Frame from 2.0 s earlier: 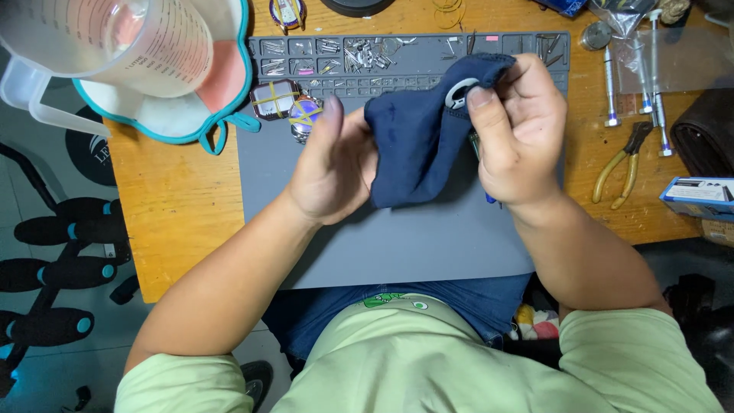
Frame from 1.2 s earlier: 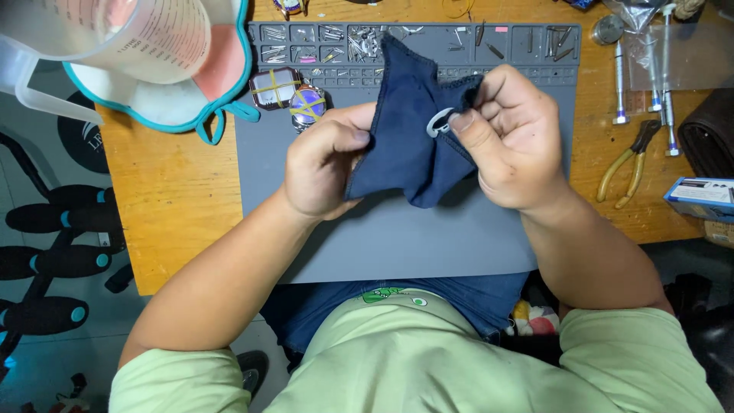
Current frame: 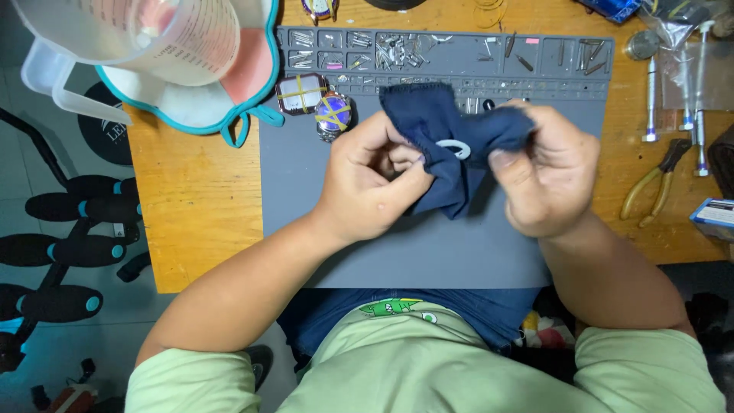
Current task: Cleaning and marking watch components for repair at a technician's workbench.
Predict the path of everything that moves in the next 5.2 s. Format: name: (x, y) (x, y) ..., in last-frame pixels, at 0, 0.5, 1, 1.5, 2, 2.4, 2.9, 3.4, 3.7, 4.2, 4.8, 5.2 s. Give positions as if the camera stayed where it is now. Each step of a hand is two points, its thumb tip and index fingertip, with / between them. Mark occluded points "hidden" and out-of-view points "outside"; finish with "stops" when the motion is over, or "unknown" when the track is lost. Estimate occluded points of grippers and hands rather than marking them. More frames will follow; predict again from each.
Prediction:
navy cleaning cloth: (445, 140) (472, 151) (452, 158) (453, 153) (462, 152) (456, 151) (453, 158) (449, 163) (448, 169) (452, 170) (442, 167) (441, 163)
left hand: (428, 168)/(420, 160) (430, 163)/(431, 133) (436, 158)/(430, 164) (437, 155)/(438, 153) (439, 155)/(452, 148) (434, 154)/(448, 156) (440, 157)/(438, 172) (445, 155)/(441, 155) (440, 157)/(441, 155) (448, 158)/(454, 151) (455, 163)/(439, 159) (445, 161)/(441, 156)
right hand: (494, 155)/(490, 134) (517, 144)/(501, 117) (468, 145)/(464, 156) (462, 144)/(472, 147) (467, 142)/(468, 144) (464, 150)/(472, 147) (461, 147)/(467, 148) (461, 152)/(478, 129) (465, 156)/(478, 139) (481, 145)/(479, 157) (471, 158)/(477, 155) (465, 151)/(469, 149)

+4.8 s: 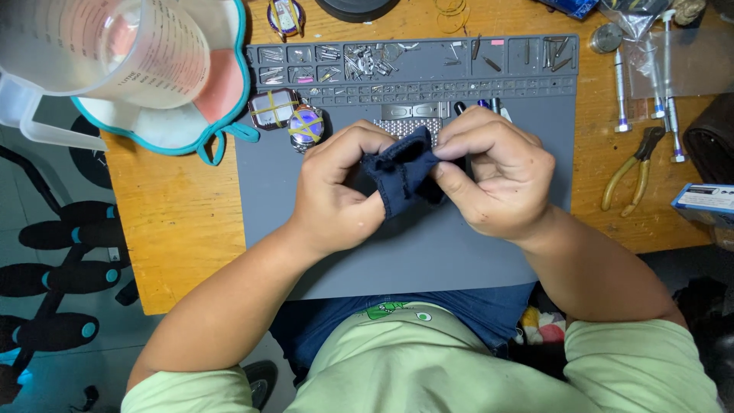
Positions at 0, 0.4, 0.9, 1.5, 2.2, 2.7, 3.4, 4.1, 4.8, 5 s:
navy cleaning cloth: (404, 170) (402, 166) (405, 164) (426, 143) (407, 147) (612, 117) (579, 128) stops
white plastic spacer ring: hidden hidden hidden (438, 139) (406, 165) (382, 126) (399, 192) (400, 182) (404, 189) (404, 187)
left hand: (415, 166)/(398, 162) (406, 164)/(401, 159) (398, 155)/(405, 155) (335, 152)/(313, 106) (403, 184)/(400, 161) (380, 140)/(376, 125) (390, 205)/(406, 183) (393, 201)/(402, 183) (397, 191)/(390, 189) (396, 189)/(394, 181)
right hand: (432, 159)/(438, 156) (426, 152)/(429, 151) (425, 156)/(434, 147) (458, 131)/(457, 137) (425, 158)/(442, 157) (612, 132)/(633, 109) (496, 179)/(514, 151) (477, 222)/(482, 208) (440, 217)/(447, 202) (426, 204)/(422, 189)

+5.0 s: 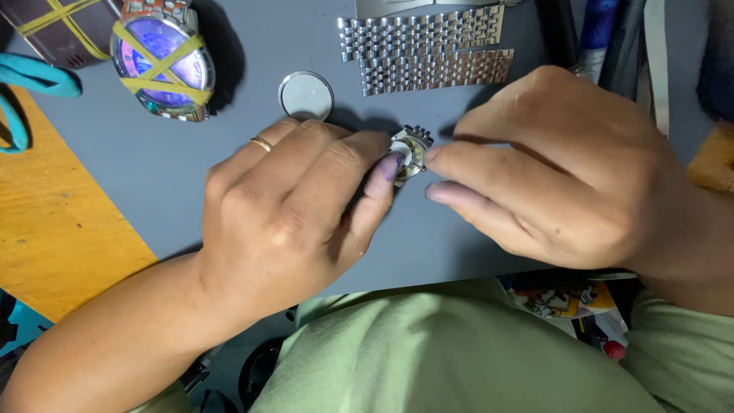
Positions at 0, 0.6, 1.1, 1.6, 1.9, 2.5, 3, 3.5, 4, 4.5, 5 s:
white plastic spacer ring: (401, 153) (404, 160) (407, 166) (407, 163) (407, 161) (408, 156) (445, 173) (432, 170) (442, 174) (452, 178) (464, 183)
steel watch case: (409, 153) (405, 162) (407, 160) (408, 157) (402, 164) (409, 163) (446, 183) (433, 184) (433, 214) (448, 231) (466, 194)
left hand: (383, 154)/(380, 142) (400, 159)/(390, 134) (386, 169)/(396, 144) (392, 171)/(398, 149) (382, 178)/(379, 155) (376, 188)/(385, 151) (395, 218)/(404, 203) (388, 221)/(409, 196) (409, 234)/(408, 216) (424, 251)/(434, 228) (427, 216)/(440, 184)
right hand: (444, 171)/(442, 154) (430, 162)/(417, 139) (426, 165)/(422, 144) (431, 165)/(419, 141) (413, 170)/(394, 130) (408, 167)/(392, 181) (469, 173)/(492, 125) (457, 191)/(459, 184) (455, 205)/(459, 210) (472, 215)/(483, 217) (472, 221)/(499, 212)

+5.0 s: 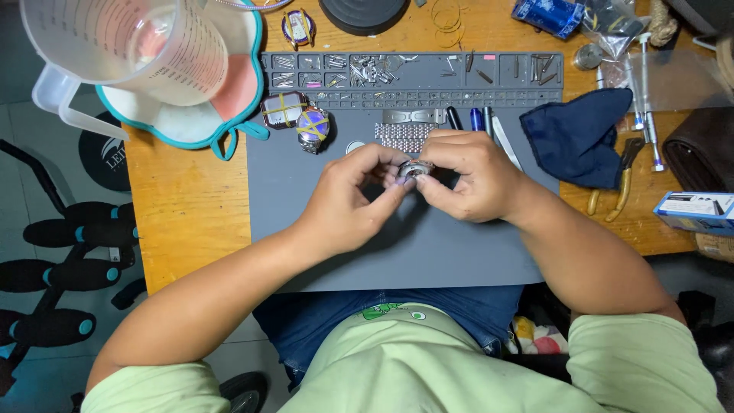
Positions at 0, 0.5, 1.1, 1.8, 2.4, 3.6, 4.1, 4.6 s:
navy cleaning cloth: (576, 135) (576, 135) (576, 135) (576, 135) (576, 135) (564, 134) (502, 145) (423, 166)
white plastic spacer ring: (414, 171) (389, 141) (404, 157) (413, 169) (417, 192) (425, 174) (425, 174) hidden
steel watch case: (414, 171) (389, 141) (404, 157) (413, 169) (417, 192) (425, 174) (425, 174) hidden
round steel case back: (354, 147) (354, 147) (354, 147) (354, 147) (354, 147) (380, 168) (393, 177) hidden
left hand: (405, 180)/(407, 168) (383, 149)/(385, 126) (391, 166)/(404, 139) (403, 186)/(411, 155) (405, 205)/(398, 205) (376, 170)/(366, 160) (392, 177)/(390, 172) (397, 188)/(404, 175)
right hand: (415, 174)/(426, 181) (514, 263)/(516, 250) (544, 366)/(526, 385) (425, 182)/(421, 176) (431, 199)/(433, 203) (563, 170)/(572, 150) (524, 172)/(525, 157) (436, 155)/(439, 156)

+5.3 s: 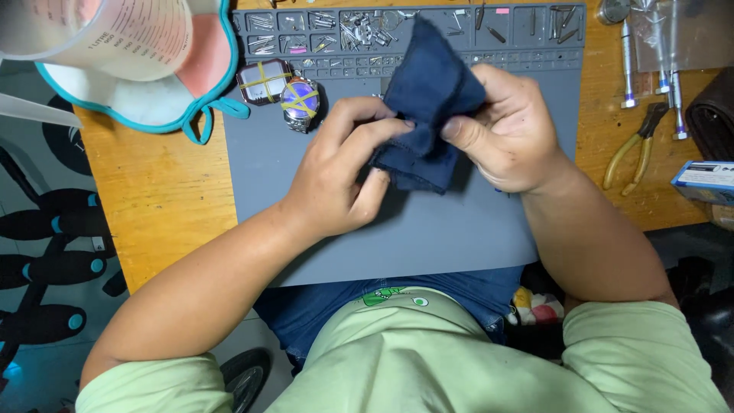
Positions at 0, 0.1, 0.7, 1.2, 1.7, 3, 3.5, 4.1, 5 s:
navy cleaning cloth: (428, 112) (425, 119) (428, 132) (425, 139) (437, 144) (433, 147) (396, 131) (381, 198) (373, 228)
round steel case back: hidden hidden hidden hidden hidden (409, 138) (411, 157) (446, 116) (407, 149)
left hand: (376, 168)/(405, 125) (386, 161)/(405, 129) (394, 161)/(404, 129) (391, 143)/(396, 139) (382, 138)/(387, 124) (386, 148)/(395, 156) (390, 166)/(384, 170) (383, 171)/(400, 157) (373, 144)/(426, 144)
right hand: (443, 126)/(444, 110) (449, 107)/(429, 105) (452, 115)/(443, 125) (440, 123)/(433, 130) (455, 103)/(443, 130) (515, 66)/(473, 58) (402, 181)/(410, 132) (431, 139)/(450, 87) (405, 168)/(401, 127)

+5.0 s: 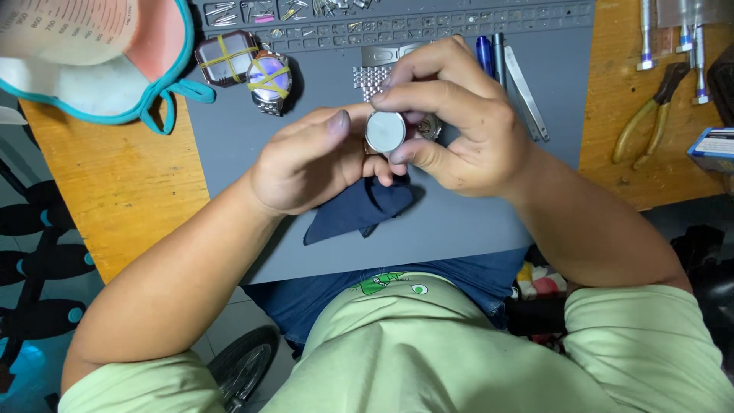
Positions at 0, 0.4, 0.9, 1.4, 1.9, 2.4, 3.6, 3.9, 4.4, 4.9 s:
round steel case back: (385, 131) (391, 134) (384, 132) (407, 154) (390, 131) (390, 122) (383, 121) (384, 130) (385, 139) (389, 146)
blue marker pen: (485, 60) (485, 60) (485, 60) (499, 104) (512, 75) (481, 51) (548, 125) (543, 147) (490, 191) (483, 194)
blue pen cap: (484, 55) (484, 55) (488, 56) (492, 57) (523, 20) (474, 40) (453, 10) stops
left hand: (346, 127)/(410, 122) (366, 158)/(412, 131) (370, 159)/(403, 115) (393, 184)/(423, 140) (379, 156)/(405, 114) (376, 147)/(403, 96) (361, 136)/(397, 91) (363, 145)/(398, 106) (363, 161)/(392, 121) (367, 172)/(388, 125)
right hand: (386, 153)/(379, 105) (406, 151)/(380, 111) (475, 57)/(476, 4) (500, 84)/(500, 48) (509, 55)/(505, 14) (484, 43)/(471, 39) (527, 117)/(533, 59) (481, 139)/(480, 112) (422, 182)/(431, 154) (416, 186)/(418, 157)

